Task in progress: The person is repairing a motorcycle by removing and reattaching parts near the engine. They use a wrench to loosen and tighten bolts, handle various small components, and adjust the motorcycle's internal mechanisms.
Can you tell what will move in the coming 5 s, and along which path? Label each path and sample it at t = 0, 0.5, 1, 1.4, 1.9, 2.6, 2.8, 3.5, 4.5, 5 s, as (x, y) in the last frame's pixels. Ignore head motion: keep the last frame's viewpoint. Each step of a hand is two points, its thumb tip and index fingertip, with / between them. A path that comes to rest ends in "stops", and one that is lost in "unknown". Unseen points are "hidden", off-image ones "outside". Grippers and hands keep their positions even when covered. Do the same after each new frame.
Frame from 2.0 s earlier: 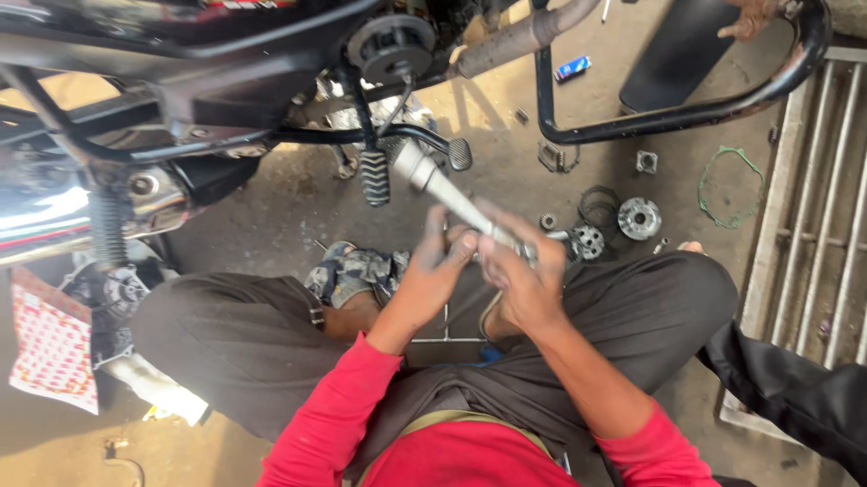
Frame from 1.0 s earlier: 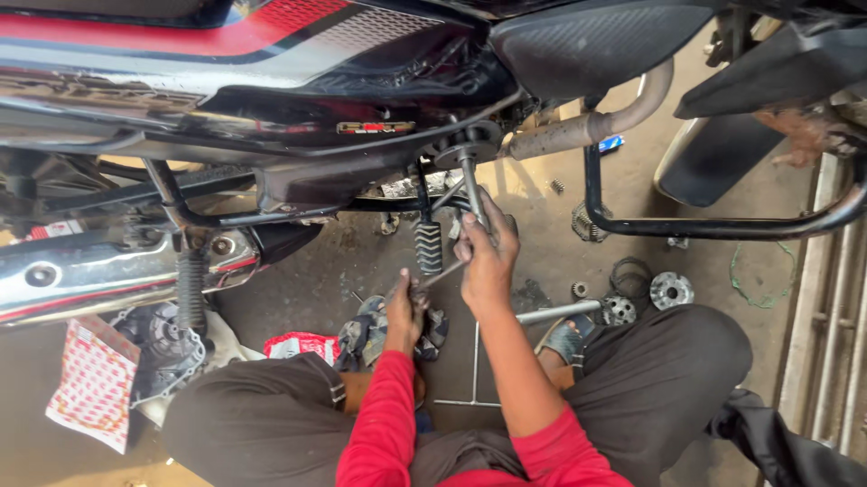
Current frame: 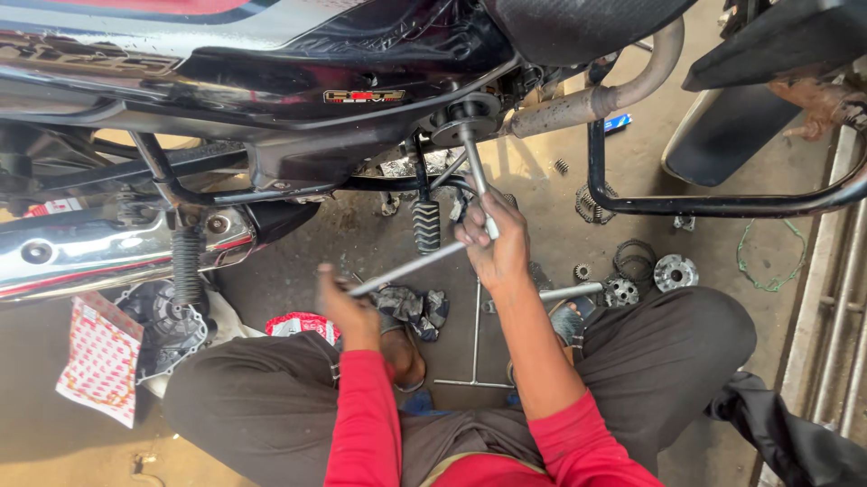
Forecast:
long-handled steel socket wrench: (436, 256) (419, 237) (408, 240) (409, 241) (406, 237) (397, 235) (397, 235) (401, 233) (393, 242) (393, 241)
left hand: (321, 264)/(333, 280) (210, 238)/(254, 262) (205, 243)/(249, 270) (182, 250)/(233, 273) (187, 233)/(227, 264) (166, 214)/(211, 253) (168, 217)/(214, 256) (192, 213)/(226, 248) (261, 232)/(242, 237) (256, 221)/(240, 230)
right hand: (485, 199)/(467, 181) (463, 188)/(463, 171) (453, 188)/(460, 167) (452, 196)/(452, 181) (444, 197)/(446, 180) (441, 192)/(446, 186) (443, 192)/(446, 185) (441, 191)/(440, 180) (430, 194)/(434, 192) (431, 202)/(433, 193)

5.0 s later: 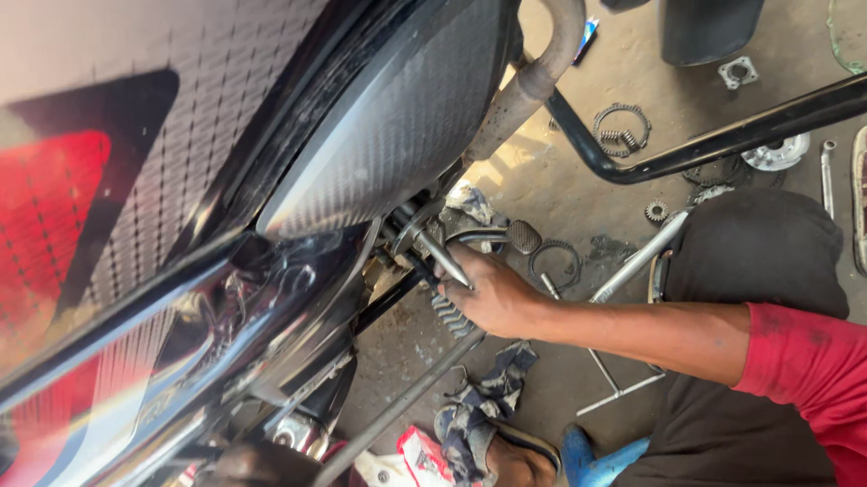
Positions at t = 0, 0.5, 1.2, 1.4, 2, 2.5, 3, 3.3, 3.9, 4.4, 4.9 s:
long-handled steel socket wrench: (433, 372) (432, 373) (430, 372) (435, 376) (433, 378) (436, 379) (438, 378) (435, 380) (434, 381) (433, 381) (447, 387)
right hand: (449, 288)/(445, 276) (448, 288)/(445, 277) (439, 285)/(441, 282) (442, 288)/(446, 287) (439, 284)/(443, 281) (444, 292)/(442, 283) (445, 291)/(441, 281) (446, 292)/(441, 282) (444, 295)/(442, 286) (439, 295)/(440, 288) (463, 298)/(466, 288)

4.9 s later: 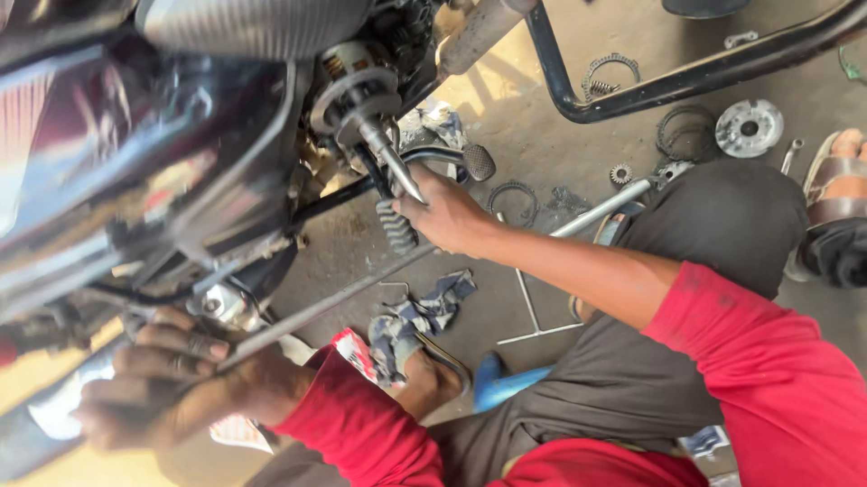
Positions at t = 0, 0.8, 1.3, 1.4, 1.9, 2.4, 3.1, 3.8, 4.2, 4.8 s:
long-handled steel socket wrench: (366, 281) (500, 284) (490, 264) stops
round pronged clutch holder tool with handle: (362, 114) (366, 96) (371, 105) (382, 127) (533, 191) (559, 163) stops
blue-grey patterned rag: (413, 319) (413, 319) (413, 319) (413, 319) (413, 319) (413, 319) (434, 331) (382, 190) (394, 179) (396, 166)
left hand: (103, 415)/(158, 384) (380, 90)/(371, 94) (387, 114)/(402, 102) (400, 141)/(415, 123) (526, 201)/(513, 214) (524, 220)/(519, 183) (459, 285)/(448, 277) (377, 155)/(359, 159) (411, 192)/(379, 146) (358, 113)/(352, 103)
right hand: (398, 204)/(404, 196) (473, 253)/(465, 239) (545, 186)/(538, 150) (575, 182)/(565, 138) (670, 184)/(672, 130) (655, 191)/(649, 132) (531, 286)/(496, 232) (379, 114)/(387, 96) (395, 140)/(396, 147) (393, 74)/(397, 79)

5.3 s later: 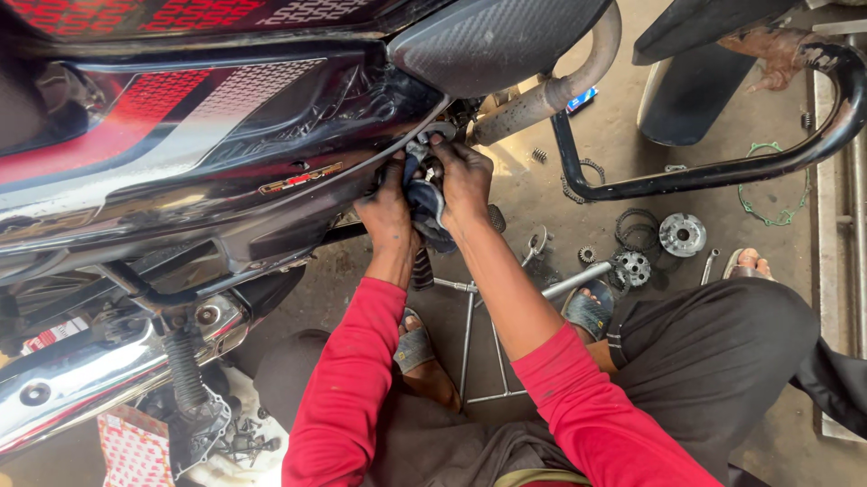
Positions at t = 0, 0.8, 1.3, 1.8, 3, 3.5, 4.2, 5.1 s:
blue-grey patterned rag: (427, 192) (427, 180) (427, 205) (423, 219) (411, 156) (405, 173) (463, 247) (430, 334)
left hand: (400, 155)/(390, 148) (403, 151)/(395, 147) (402, 170)/(397, 170) (406, 186)/(409, 180) (406, 154)/(406, 146) (420, 140)/(427, 147) (477, 238)/(453, 191) (448, 346)/(435, 324)
right hand: (432, 135)/(429, 143) (433, 145)/(423, 151) (419, 138)/(418, 140) (422, 136)/(426, 144) (423, 137)/(427, 145) (402, 150)/(411, 146) (454, 227)/(442, 215) (539, 241)/(550, 248)

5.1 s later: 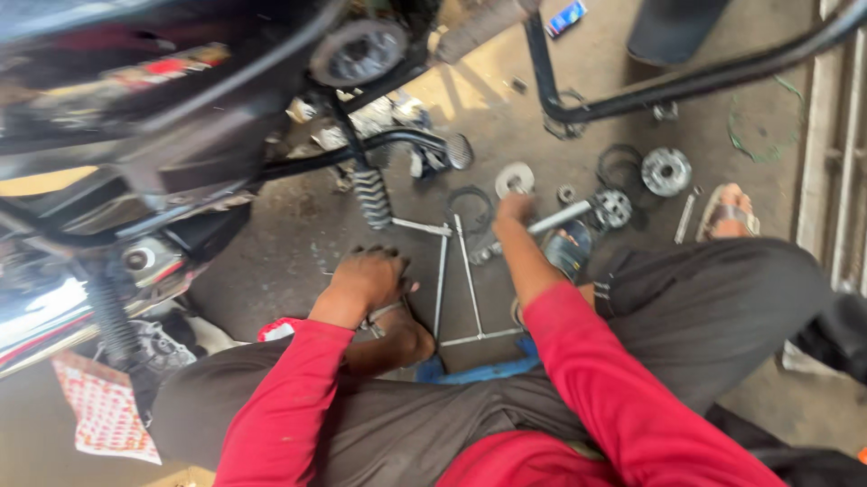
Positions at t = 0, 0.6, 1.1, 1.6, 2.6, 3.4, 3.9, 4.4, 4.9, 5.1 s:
round pronged clutch holder tool with handle: (515, 181) (503, 155) (506, 67) (393, 90) (398, 97) (397, 89) (392, 80) (379, 86) (380, 80) (376, 79)
blue-grey patterned rag: (386, 271) (344, 277) stops
left hand: (415, 286)/(403, 264) (444, 221)/(440, 170) (413, 161)/(413, 138) (368, 129)/(364, 113) (351, 76)/(349, 81) (354, 79)/(363, 85) (383, 105)/(372, 89) (375, 111)/(358, 93) (371, 105)/(356, 91) (366, 103)/(352, 90)
right hand: (515, 177)/(526, 185) (551, 141)/(505, 137) (525, 66)/(495, 55) (392, 100)/(404, 72) (394, 109)/(418, 94) (393, 108)/(420, 90) (409, 82)/(397, 65) (410, 82)/(388, 69) (411, 82)/(398, 66) (407, 82)/(397, 73)

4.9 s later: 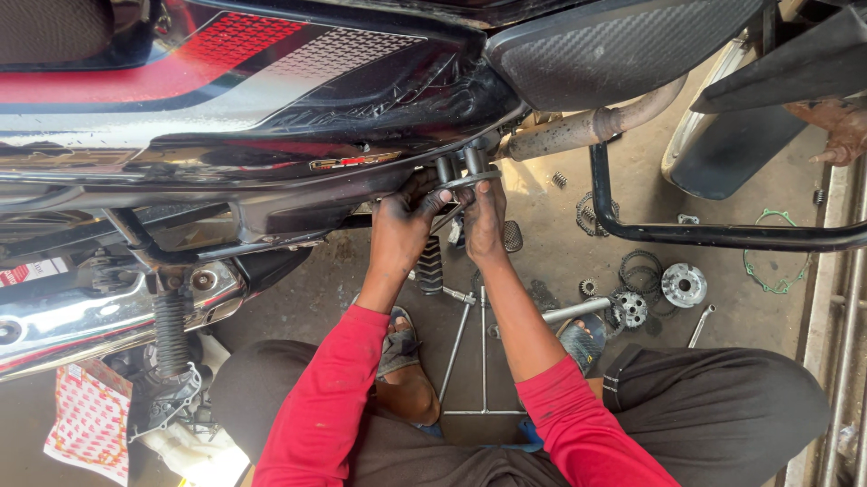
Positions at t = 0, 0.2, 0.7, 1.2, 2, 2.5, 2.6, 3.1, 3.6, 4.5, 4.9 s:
round pronged clutch holder tool with handle: (466, 176) (463, 175) (463, 174) (458, 163) hidden hidden hidden (454, 152) stops
blue-grey patterned rag: (369, 335) (369, 335) (369, 335) (369, 335) (369, 335) (379, 338) (359, 317) (359, 321) (565, 354) (344, 475) (357, 413)
left hand: (448, 192)/(434, 175) (444, 189)/(430, 173) (443, 186)/(430, 173) (437, 181)/(424, 172) (424, 201)/(385, 201) (415, 374)/(412, 355) (392, 354)/(396, 339) (386, 316)/(374, 317) (570, 326)/(580, 314) outside (333, 434)/(309, 408)
right hand: (485, 178)/(471, 158) (481, 177)/(469, 164) (481, 176)/(471, 170) (475, 159)/(469, 153) (523, 337)/(529, 329) (490, 420)/(505, 387) (485, 459)/(505, 420) (464, 485)/(472, 439) (549, 410)/(585, 351) (549, 284)/(544, 258) (442, 292)/(452, 270)

